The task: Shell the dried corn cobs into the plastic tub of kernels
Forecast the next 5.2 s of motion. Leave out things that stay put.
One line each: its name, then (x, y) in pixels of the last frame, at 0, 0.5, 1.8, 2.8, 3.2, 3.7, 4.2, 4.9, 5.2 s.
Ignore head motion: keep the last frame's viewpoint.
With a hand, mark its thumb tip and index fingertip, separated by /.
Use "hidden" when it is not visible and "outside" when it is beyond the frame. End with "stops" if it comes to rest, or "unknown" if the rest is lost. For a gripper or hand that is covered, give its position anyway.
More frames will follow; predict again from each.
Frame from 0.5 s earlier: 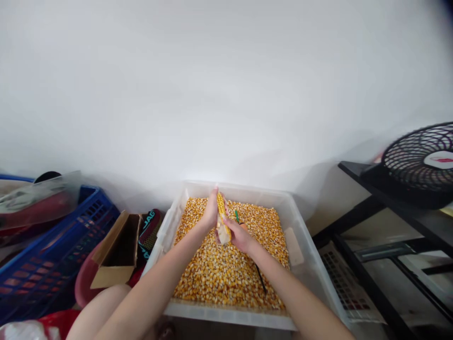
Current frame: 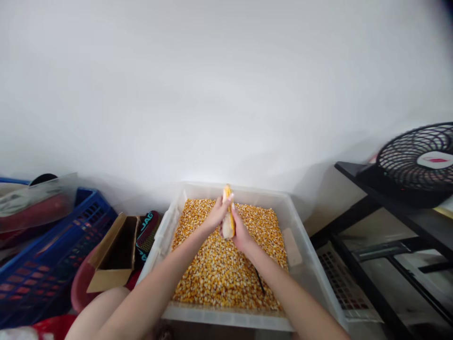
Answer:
partly shelled yellow corn cob: (228, 212) (237, 220) (221, 213) (222, 211) (222, 212) (222, 211) (223, 215) (225, 215) (227, 218)
left hand: (231, 198)/(233, 204) (246, 216)/(245, 207) (222, 194)/(229, 205) (215, 189)/(222, 199) (214, 190)/(222, 200) (214, 190)/(223, 197) (218, 191)/(221, 198) (222, 192)/(220, 190) (226, 198)/(220, 193)
right hand: (231, 209)/(222, 217) (250, 199)/(246, 201) (229, 216)/(228, 202) (215, 227)/(222, 209) (217, 230)/(222, 210) (218, 229)/(221, 211) (215, 230)/(218, 225) (223, 229)/(223, 225) (224, 233)/(224, 230)

